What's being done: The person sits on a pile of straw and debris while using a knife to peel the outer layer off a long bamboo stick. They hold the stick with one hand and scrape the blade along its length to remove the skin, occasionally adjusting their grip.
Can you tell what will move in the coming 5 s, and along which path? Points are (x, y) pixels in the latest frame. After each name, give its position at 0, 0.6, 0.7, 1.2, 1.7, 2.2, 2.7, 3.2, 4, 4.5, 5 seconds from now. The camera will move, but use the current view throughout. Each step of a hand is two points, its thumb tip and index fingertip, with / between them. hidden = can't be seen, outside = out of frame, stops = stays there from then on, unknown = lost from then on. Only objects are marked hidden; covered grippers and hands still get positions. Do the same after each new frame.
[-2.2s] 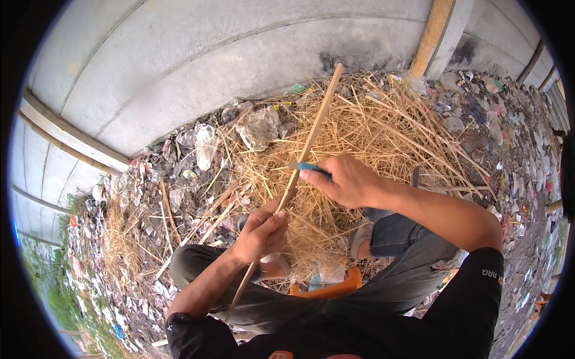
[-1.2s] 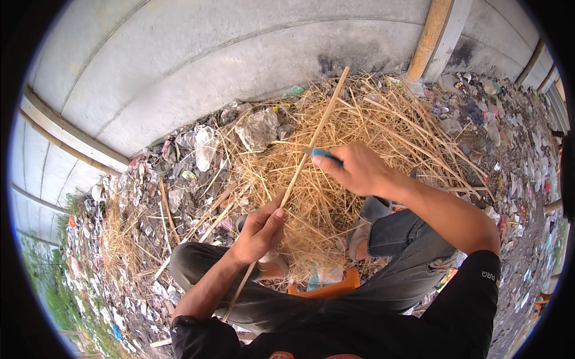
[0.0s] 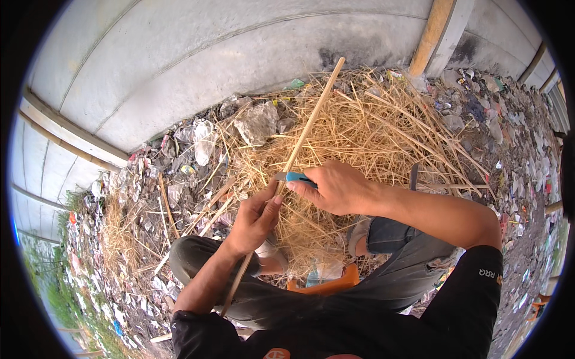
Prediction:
long bamboo stick: (284, 178) (290, 186) (305, 203) (287, 179) (281, 191) (292, 198) (290, 185) (280, 180) (292, 184) (285, 180) (287, 178)
blue utility knife: (302, 180) (373, 80) (417, 67) (335, 124) (327, 125) (419, 84) (348, 102) (325, 147) (347, 98) (316, 131) (311, 141)
left hand: (282, 199)/(280, 180) (288, 217)/(287, 189) (291, 231)/(293, 204) (283, 206)/(286, 185) (285, 207)/(289, 194) (278, 232)/(286, 215) (281, 213)/(291, 198) (276, 206)/(281, 189) (290, 210)/(293, 193) (284, 203)/(288, 184) (286, 203)/(290, 183)
right hand: (291, 187)/(317, 192) (361, 77)/(377, 100) (410, 62)/(416, 88) (331, 130)/(352, 151) (316, 129)/(341, 143) (410, 79)/(421, 100) (326, 109)/(336, 126) (311, 152)/(324, 158) (343, 101)/(357, 123) (314, 131)/(332, 155) (311, 147)/(332, 174)

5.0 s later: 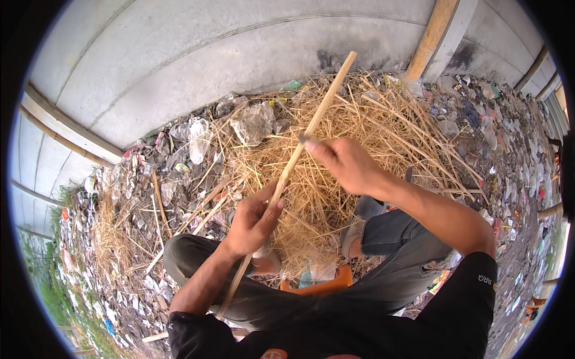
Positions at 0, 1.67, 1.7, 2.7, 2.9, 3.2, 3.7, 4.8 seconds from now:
long bamboo stick: (284, 178) (283, 176) (283, 176) (304, 203) (303, 208) (299, 195) (293, 186) (289, 178)
blue utility knife: (309, 142) (296, 167) (297, 167) (316, 192) (320, 208) (327, 220) (335, 141) (309, 151)
left hand: (283, 203)/(286, 183) (282, 207)/(285, 184) (281, 207)/(285, 184) (302, 225)/(299, 204) (300, 227)/(301, 206) (294, 215)/(302, 202) (288, 207)/(296, 193) (284, 203)/(293, 187)
right hand: (310, 148)/(329, 175) (297, 171)/(318, 187) (297, 170)/(318, 187) (314, 202)/(328, 197) (319, 230)/(337, 222) (333, 240)/(348, 227) (331, 141)/(347, 161) (309, 150)/(329, 175)

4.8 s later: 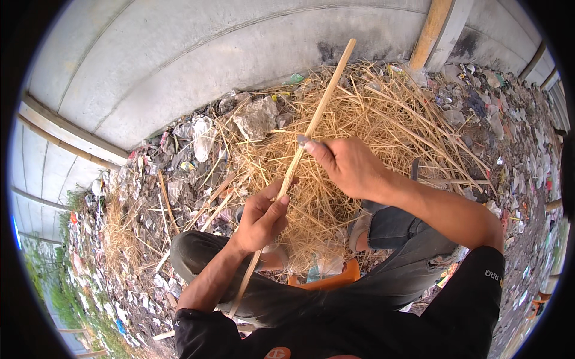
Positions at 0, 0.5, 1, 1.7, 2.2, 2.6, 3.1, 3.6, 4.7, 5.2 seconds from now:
long bamboo stick: (291, 172) (292, 170) (302, 182) (287, 175) (296, 171) (290, 169) (291, 172) (291, 173) (295, 175) (296, 171)
blue utility knife: (310, 144) (318, 167) (320, 166) (316, 194) (316, 163) (307, 153) (312, 169) (315, 173) (318, 190) (316, 192)
left hand: (286, 197)/(296, 181) (286, 198)/(295, 181) (299, 206)/(294, 181) (279, 192)/(294, 181) (288, 190)/(304, 181) (281, 194)/(297, 182) stops
right hand: (309, 143)/(332, 168) (305, 157)/(335, 179) (312, 176)/(332, 175) (310, 217)/(334, 206) (313, 156)/(337, 174) (302, 156)/(324, 177) (303, 158)/(330, 180) (305, 160)/(327, 188) (304, 171)/(329, 202) (301, 177)/(331, 203)

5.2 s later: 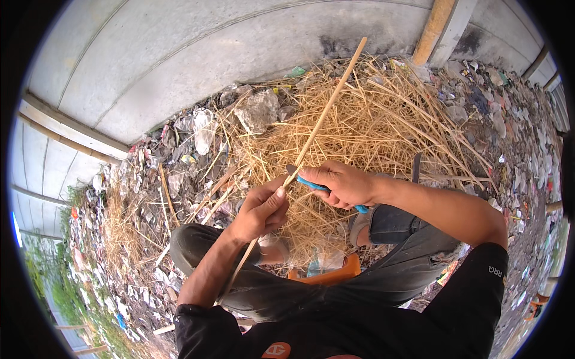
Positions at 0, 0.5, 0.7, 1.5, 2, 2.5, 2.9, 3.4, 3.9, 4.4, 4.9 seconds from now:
long bamboo stick: (297, 164) (292, 167) (302, 171) (311, 154) stops
blue utility knife: (317, 187) (330, 135) (338, 128) (348, 110) (344, 127) (337, 119) (343, 141) (339, 145) (339, 153) (336, 159) (312, 158)
left hand: (282, 190)/(300, 178) (280, 186)/(292, 170) (297, 200)/(300, 173) (289, 204)/(300, 187) (281, 207)/(296, 193) (284, 202)/(298, 188) (281, 205)/(296, 191) (279, 203)/(294, 188) (277, 206)/(292, 191) (280, 203)/(294, 188) (283, 199)/(295, 184)
right hand: (302, 171)/(332, 198) (313, 141)/(332, 162) (316, 137)/(335, 156) (348, 104)/(368, 132) (341, 113)/(359, 146) (333, 115)/(357, 144) (337, 117)/(353, 155) (333, 125)/(352, 160) (329, 132)/(352, 169) (326, 138)/(347, 173) (312, 155)/(339, 182)

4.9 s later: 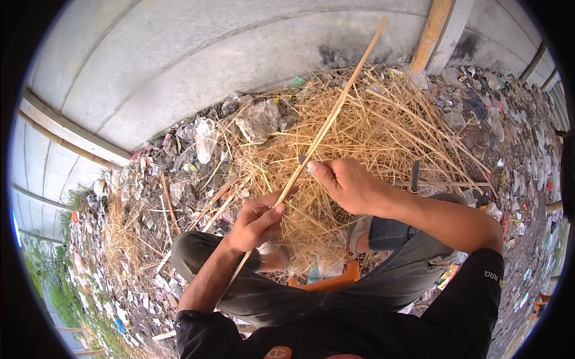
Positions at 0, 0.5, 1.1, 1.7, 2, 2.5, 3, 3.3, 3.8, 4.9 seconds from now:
long bamboo stick: (306, 160) (307, 160) (305, 160) (303, 162) (304, 157) (310, 164) (327, 168) (324, 167) (285, 178) (279, 188)
blue utility knife: (311, 167) (308, 182) (306, 190) (296, 203) (305, 207) (333, 134) (387, 93) (379, 98) (322, 157) (327, 116)
left hand: (283, 206)/(294, 192) (285, 210)/(296, 194) (289, 212)/(299, 197) (302, 230)/(299, 186) (297, 239)/(298, 186) (296, 213)/(301, 190) (262, 190)/(267, 189) (228, 168)/(210, 147) (289, 194)/(300, 177) (283, 209)/(289, 198)
right hand: (310, 164)/(337, 189) (306, 172)/(332, 200) (299, 181)/(323, 204) (285, 207)/(306, 217) (289, 192)/(317, 220) (313, 141)/(321, 152) (368, 82)/(364, 96) (357, 92)/(356, 108) (311, 162)/(327, 172) (320, 117)/(335, 138)

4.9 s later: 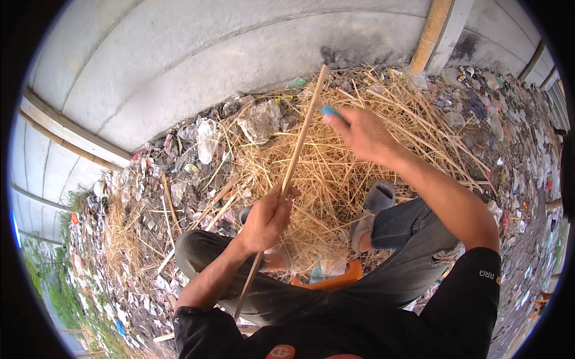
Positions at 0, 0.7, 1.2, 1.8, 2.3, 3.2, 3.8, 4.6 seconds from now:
long bamboo stick: (287, 186) (291, 185) (286, 187) (295, 189) (306, 202) (280, 187) (280, 188) (296, 202)
blue utility knife: (334, 115) (312, 176) (319, 154) (316, 187) (406, 75) (330, 122) (332, 138) (422, 66)
left hand: (290, 207)/(296, 196) (291, 210)/(297, 200) (286, 211)/(292, 201) (291, 208)/(298, 198) (295, 222)/(300, 207) (281, 202)/(280, 188) (283, 206)/(285, 189) (286, 224)/(295, 209)
right hand: (328, 116)/(342, 137) (308, 182)/(326, 182) (315, 160)/(334, 166) (311, 195)/(330, 194) (391, 71)/(401, 96) (320, 134)/(342, 144) (330, 138)/(350, 147) (408, 62)/(414, 83)

